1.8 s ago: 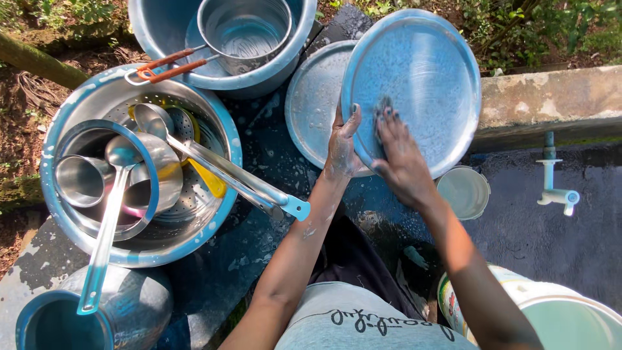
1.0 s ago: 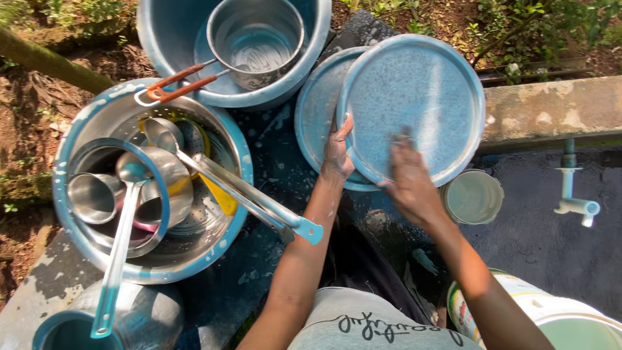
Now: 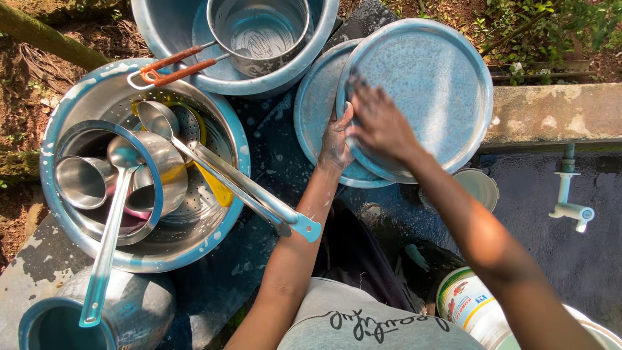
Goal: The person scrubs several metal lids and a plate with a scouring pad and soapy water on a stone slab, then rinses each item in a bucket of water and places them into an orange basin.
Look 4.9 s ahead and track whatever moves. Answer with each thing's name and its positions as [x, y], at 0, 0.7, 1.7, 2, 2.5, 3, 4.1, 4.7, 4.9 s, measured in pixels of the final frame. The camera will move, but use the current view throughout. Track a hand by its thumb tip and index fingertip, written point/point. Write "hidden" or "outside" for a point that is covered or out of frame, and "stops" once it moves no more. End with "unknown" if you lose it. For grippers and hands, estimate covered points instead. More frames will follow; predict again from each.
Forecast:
round metal lid: [416, 101] [411, 96] [418, 96] [423, 98] [424, 95] [490, 94] [406, 115] [398, 104] [396, 107]
gray scouring pad: [354, 82] [481, 46] [359, 145] [358, 108] [449, 147] [501, 110] [346, 153] [343, 97] hidden
left hand: [348, 105]/[355, 93] [352, 103]/[352, 85] [331, 90]/[353, 79] [349, 93]/[364, 90] [368, 105]/[355, 73] [369, 103]/[373, 77] [316, 106]/[335, 89] [337, 107]/[339, 88] [330, 109]/[337, 92]
right hand: [349, 131]/[351, 87] [435, 75]/[470, 44] [365, 184]/[359, 155] [352, 156]/[356, 112] [406, 165]/[448, 137] [530, 135]/[524, 129] [333, 192]/[336, 146] [330, 144]/[340, 103] [379, 88]/[401, 51]

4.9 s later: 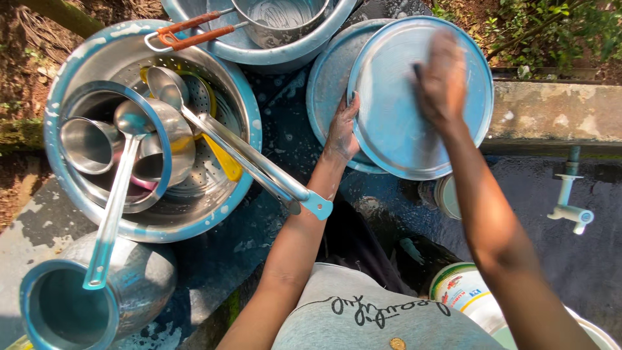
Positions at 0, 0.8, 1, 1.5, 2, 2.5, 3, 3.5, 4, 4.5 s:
round metal lid: [420, 98] [417, 90] [416, 91] [411, 85] [416, 88] [412, 94] [411, 88] [400, 92] [386, 91] [397, 92]
gray scouring pad: hidden hidden hidden [402, 148] [409, 131] [416, 114] [392, 109] [359, 78] [445, 103] [490, 117]
left hand: [355, 95]/[362, 80] [357, 94]/[368, 83] [349, 95]/[367, 88] [345, 88]/[364, 82] [349, 90]/[371, 85] [347, 94]/[370, 87] [344, 94]/[367, 90] [330, 100]/[352, 90] [319, 101]/[336, 89] [323, 103]/[340, 92]
right hand: [407, 77]/[431, 43] [460, 82]/[482, 61] [382, 53]/[387, 31] [404, 182]/[396, 150] [394, 140]/[419, 102] [382, 135]/[409, 101] [369, 139]/[391, 102] [345, 114]/[361, 79] [456, 109]/[455, 95] [515, 111]/[518, 104]

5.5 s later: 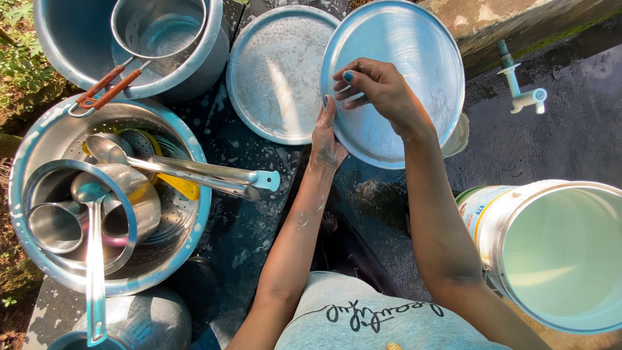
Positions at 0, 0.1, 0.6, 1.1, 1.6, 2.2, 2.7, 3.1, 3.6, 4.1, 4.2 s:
round metal lid: [394, 85] [402, 89] [428, 126] [452, 160] [465, 144] [463, 143] [458, 138] [470, 153] [453, 142] [453, 159] [451, 160]
left hand: [326, 98]/[341, 86] [337, 102]/[349, 88] [376, 123]/[384, 117] [407, 144]/[410, 143] [420, 131]/[428, 130] [420, 132]/[427, 129] [404, 111]/[404, 123] [405, 138]/[405, 128] [423, 150]/[416, 128] [429, 156]/[425, 142] [427, 159]/[423, 143]
right hand: [347, 73]/[335, 76] [359, 74]/[342, 81] [475, 127]/[471, 121] [561, 243]/[554, 238] [540, 182]/[543, 183] [426, 143]/[433, 125] [533, 131]/[511, 138] [562, 151]/[543, 162] [550, 227]/[547, 223] [515, 183]/[509, 176] [537, 206]/[535, 201]

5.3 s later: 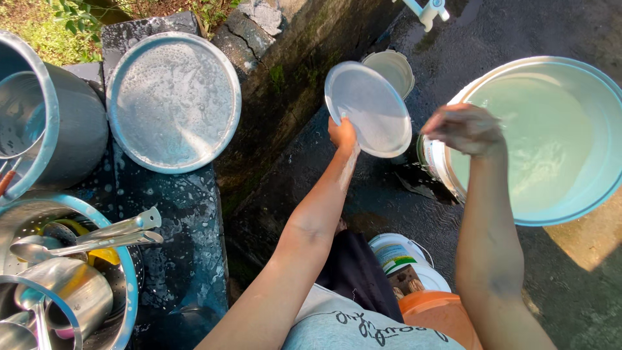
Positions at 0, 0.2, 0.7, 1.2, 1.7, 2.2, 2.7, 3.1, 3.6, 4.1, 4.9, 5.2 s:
round metal lid: [368, 109] [373, 101] [376, 95] [366, 97] [377, 97] [384, 99] [384, 99] [384, 99] [388, 81] [371, 90] [375, 103] [396, 93]
left hand: [346, 117]/[340, 113] [351, 111]/[345, 105] [352, 115]/[348, 94] [312, 101]/[318, 100] [330, 107]/[321, 95] [351, 103]/[351, 94] [371, 89]/[369, 89] [377, 91]/[374, 85] [361, 81]/[364, 74] [329, 88]/[335, 92] [359, 96]/[349, 76] [369, 87]/[360, 71]
right hand: [453, 113]/[442, 122] [438, 99]/[430, 105] [400, 96]/[386, 96] [413, 41]/[410, 52] [447, 80]/[434, 92] [516, 102]/[505, 102] [528, 124]/[526, 121] [457, 97]/[453, 92] [403, 87]/[390, 91] [418, 52]/[421, 58] [502, 103]/[489, 105] [373, 71]/[380, 63]

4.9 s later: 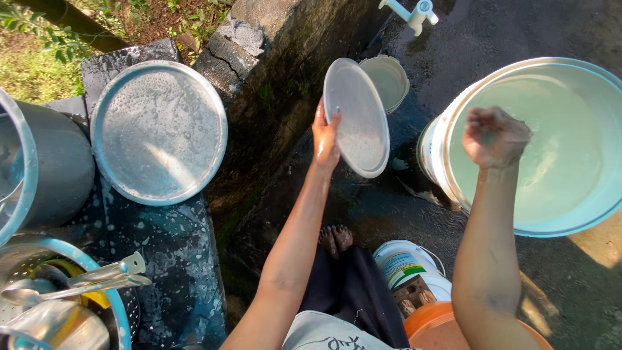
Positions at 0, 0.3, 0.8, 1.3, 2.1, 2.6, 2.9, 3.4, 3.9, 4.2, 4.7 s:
round metal lid: [357, 118] [377, 106] [359, 98] [368, 98] [362, 100] [366, 105] [403, 89] [385, 125] [378, 93] [383, 101] [392, 84]
left hand: [338, 113]/[327, 92] [348, 102]/[338, 86] [338, 107]/[324, 88] [362, 108]/[353, 77] [388, 127]/[406, 110] [387, 136]/[402, 123] [397, 114]/[402, 93] [355, 105]/[346, 110] [376, 100]/[366, 97] [353, 95]/[350, 98] [353, 91]/[352, 96]
right hand: [489, 109]/[475, 111] [348, 88]/[358, 76] [369, 116]/[382, 110] [510, 113]/[505, 108] [471, 106]/[456, 106] [523, 122]/[518, 124] [420, 90]/[411, 99] [524, 121]/[516, 124] [370, 111]/[377, 115] [362, 98]/[369, 87] [390, 57]/[389, 59]

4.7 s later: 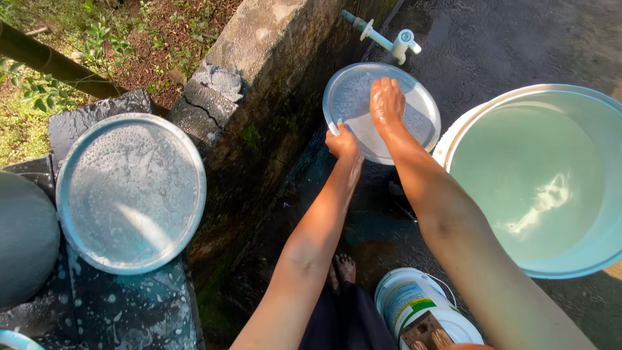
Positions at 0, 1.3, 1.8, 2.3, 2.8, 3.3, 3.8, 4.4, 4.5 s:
round metal lid: [382, 114] [364, 111] [352, 132] [374, 136] [347, 153] [342, 163] [363, 153] [378, 141] [376, 142]
white plastic tap handle: [407, 37] hidden [412, 20] [412, 20] [412, 20] hidden hidden hidden hidden
left hand: [342, 123]/[341, 127] [348, 114]/[343, 113] [327, 135]/[327, 134] [317, 146]/[322, 144] [283, 160]/[294, 158] [280, 168]/[285, 158] [349, 137]/[347, 130] [368, 123]/[365, 113] [370, 120]/[366, 115]

